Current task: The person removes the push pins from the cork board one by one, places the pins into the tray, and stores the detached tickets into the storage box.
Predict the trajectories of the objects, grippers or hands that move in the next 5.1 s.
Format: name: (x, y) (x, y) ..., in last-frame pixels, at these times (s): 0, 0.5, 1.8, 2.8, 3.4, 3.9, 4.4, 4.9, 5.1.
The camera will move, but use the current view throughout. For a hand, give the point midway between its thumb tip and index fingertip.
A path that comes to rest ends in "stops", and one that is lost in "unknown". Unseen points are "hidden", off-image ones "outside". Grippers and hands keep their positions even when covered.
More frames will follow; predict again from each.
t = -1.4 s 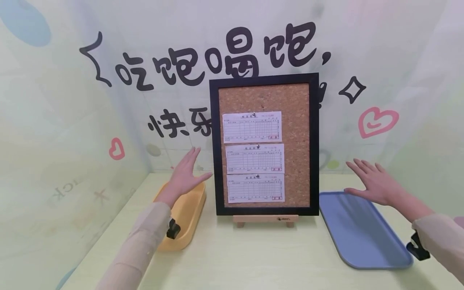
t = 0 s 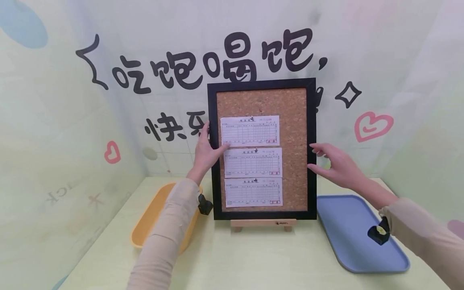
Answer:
right hand: (304, 157) (281, 144) (247, 120) stops

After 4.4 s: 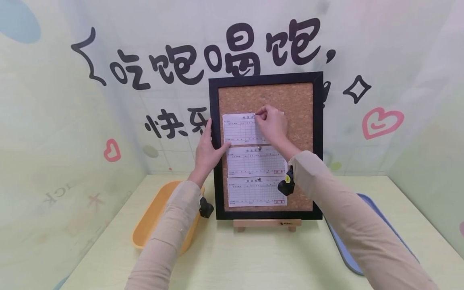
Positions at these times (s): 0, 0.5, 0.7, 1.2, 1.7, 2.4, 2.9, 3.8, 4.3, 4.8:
small dark push pin: (256, 114) (256, 115) (256, 115) (256, 115) (256, 115) (257, 116) (264, 124) (265, 131) stops
left hand: (213, 130) (214, 130) (214, 130) (214, 130) (214, 130) (213, 130) (213, 130) (215, 116) (220, 118) (223, 122)
right hand: (251, 115) (251, 115) (251, 115) (250, 115) (250, 114) (252, 116) (259, 124) (258, 132) stops

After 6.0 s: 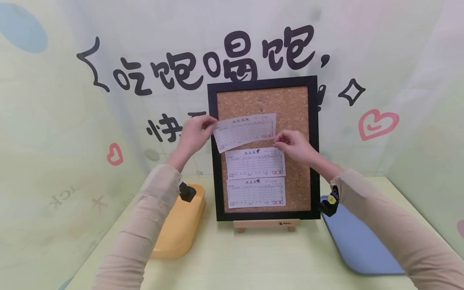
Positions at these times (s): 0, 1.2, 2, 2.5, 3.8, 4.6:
white paper ticket: (246, 131) (206, 179) (175, 201) (172, 209) (179, 216) (182, 219)
small dark push pin: (275, 143) (311, 186) (332, 208) (337, 214) (336, 223) (338, 229)
left hand: (210, 124) (171, 176) (142, 206) (142, 216) (157, 224) (161, 230)
right hand: (268, 144) (305, 185) (326, 207) (330, 213) (330, 222) (331, 230)

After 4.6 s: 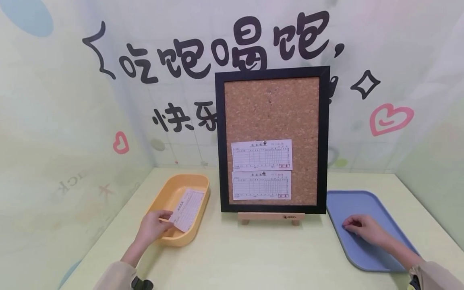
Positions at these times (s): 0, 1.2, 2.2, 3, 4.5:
left hand: (166, 219) (164, 209) (209, 159) (221, 152) (221, 152)
right hand: (336, 227) (337, 224) (331, 204) (314, 183) (264, 145)

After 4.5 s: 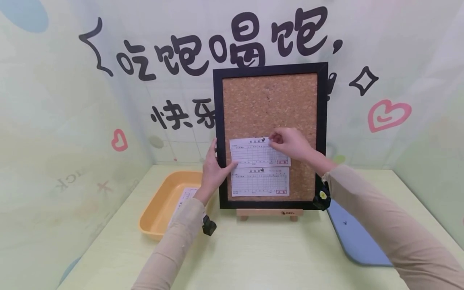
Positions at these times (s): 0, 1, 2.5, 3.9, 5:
small dark push pin: (263, 139) (264, 139) (263, 139) (263, 140) (270, 155)
right hand: (263, 142) (258, 140) (257, 140) (257, 141) (264, 155)

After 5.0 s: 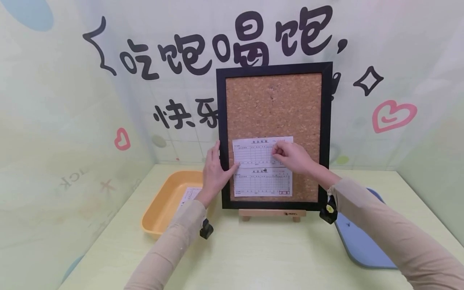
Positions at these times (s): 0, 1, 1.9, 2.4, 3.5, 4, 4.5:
white paper ticket: (262, 152) (262, 152) (264, 152) (263, 152) (250, 150) (238, 151) (215, 150)
small dark push pin: (273, 155) (275, 161) (276, 163) (275, 164) (283, 169) (294, 175) (305, 181)
left hand: (222, 152) (230, 140) (231, 143) (230, 143) (215, 141) (202, 146) (178, 148)
right hand: (267, 156) (270, 162) (270, 164) (270, 165) (276, 170) (287, 176) (299, 182)

